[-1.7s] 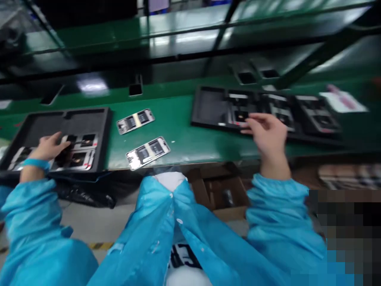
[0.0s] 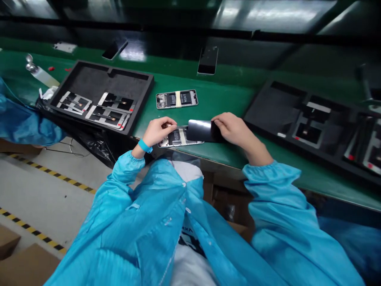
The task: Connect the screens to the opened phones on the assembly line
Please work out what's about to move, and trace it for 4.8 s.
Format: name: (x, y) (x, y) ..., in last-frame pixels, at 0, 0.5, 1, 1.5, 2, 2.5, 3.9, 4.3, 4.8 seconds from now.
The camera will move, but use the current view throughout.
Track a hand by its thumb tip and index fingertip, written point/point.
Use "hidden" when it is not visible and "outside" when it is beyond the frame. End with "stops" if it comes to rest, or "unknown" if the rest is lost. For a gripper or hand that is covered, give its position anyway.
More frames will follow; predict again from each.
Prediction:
black phone screen panel: (205, 131) (209, 132) (213, 131) (213, 132) (215, 133) (215, 131) (212, 135) (215, 135) (217, 134)
left hand: (176, 126)/(175, 126) (175, 129)/(171, 128) (167, 145)/(167, 132) (164, 144)/(169, 136) (164, 142)/(168, 135) (165, 141)/(169, 135) (192, 146)/(205, 122) (189, 142)/(203, 124) (192, 143)/(206, 125)
right hand: (213, 121)/(209, 124) (177, 131)/(173, 130) (183, 135)/(177, 136) (182, 136)/(176, 137) (181, 135)/(176, 136) (181, 136)/(176, 136) (208, 150)/(211, 122) (242, 146)/(250, 117) (208, 138)/(247, 113)

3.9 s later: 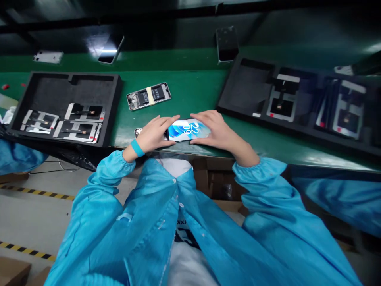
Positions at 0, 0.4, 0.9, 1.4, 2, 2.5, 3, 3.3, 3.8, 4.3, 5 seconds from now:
left hand: (174, 143)/(180, 116) (169, 140)/(178, 120) (172, 140)/(180, 120) (169, 139)/(176, 118) (165, 139)/(172, 116) (155, 146)/(159, 117) (153, 145)/(157, 123) (154, 145)/(156, 119) (153, 143)/(159, 124) (151, 143)/(156, 125) (153, 142)/(160, 123)
right hand: (189, 145)/(187, 115) (219, 135)/(222, 103) (186, 133)/(217, 100) (213, 131)/(230, 104) (220, 135)/(229, 107) (213, 129)/(232, 107) (211, 131)/(226, 111) (209, 131)/(225, 110) (208, 132)/(222, 111) (206, 133)/(215, 113) (202, 134)/(213, 112)

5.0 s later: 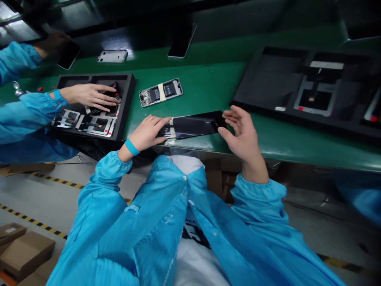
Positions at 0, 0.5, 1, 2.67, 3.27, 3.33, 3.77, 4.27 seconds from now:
black phone screen panel: (199, 125) (191, 127) (192, 123) (110, 82) (128, 25) (128, 26) (119, 39) (87, 78)
opened phone with taped battery: (170, 130) (166, 131) (164, 132) stops
left hand: (164, 138)/(170, 119) (160, 135)/(159, 130) (163, 128)/(165, 117) (137, 137)/(136, 131) (116, 132)/(102, 128) (106, 128)/(89, 125) (101, 121)/(88, 117) (101, 119)/(90, 115)
right hand: (215, 130)/(228, 107) (195, 138)/(198, 112) (191, 133)/(190, 116) (119, 77)/(121, 75) (157, 46)/(158, 49) (158, 48)/(159, 50) (147, 53)/(153, 55) (119, 80)/(121, 81)

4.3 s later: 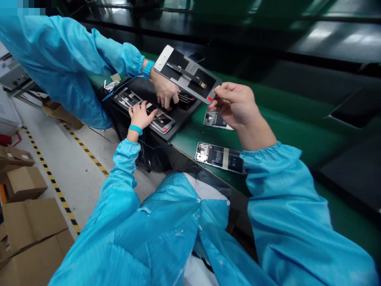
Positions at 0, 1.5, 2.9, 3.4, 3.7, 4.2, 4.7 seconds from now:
black phone screen panel: (188, 75) (166, 104) stops
black phone screen panel: hidden hidden outside hidden (262, 197) (280, 171) (290, 177)
opened phone with taped battery: (222, 158) (222, 158) (231, 158) (251, 167) (248, 166) (243, 165) (227, 161)
left hand: (156, 111)/(147, 102) (150, 109)/(144, 97) (217, 165)/(224, 144) (224, 153)/(228, 141) unknown
right hand: (210, 90)/(217, 93) (211, 110)/(207, 105) outside outside (289, 183)/(259, 172) (289, 162)/(271, 158) (225, 152)/(218, 146)

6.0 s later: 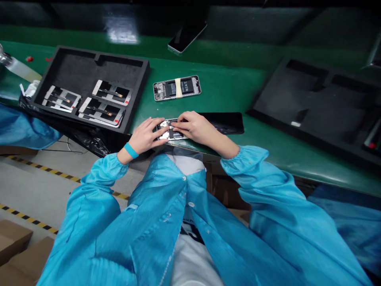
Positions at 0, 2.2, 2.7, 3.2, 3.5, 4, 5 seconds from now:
black phone screen panel: (221, 123) hidden hidden (208, 134) (207, 120) (214, 122) (220, 124)
opened phone with taped battery: (176, 130) hidden hidden (186, 136) (183, 126) (189, 125) (189, 127)
left hand: (166, 141)/(169, 129) (179, 129)/(184, 117) (182, 123)/(179, 121) (175, 139)/(176, 119) (172, 132)/(178, 111) (174, 133)/(179, 113) (175, 133)/(180, 115)

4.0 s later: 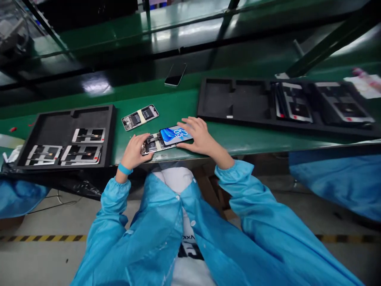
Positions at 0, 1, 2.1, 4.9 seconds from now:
right hand: (175, 147)/(175, 125) (221, 133)/(219, 129) (214, 135)/(216, 125) (208, 117)/(205, 112)

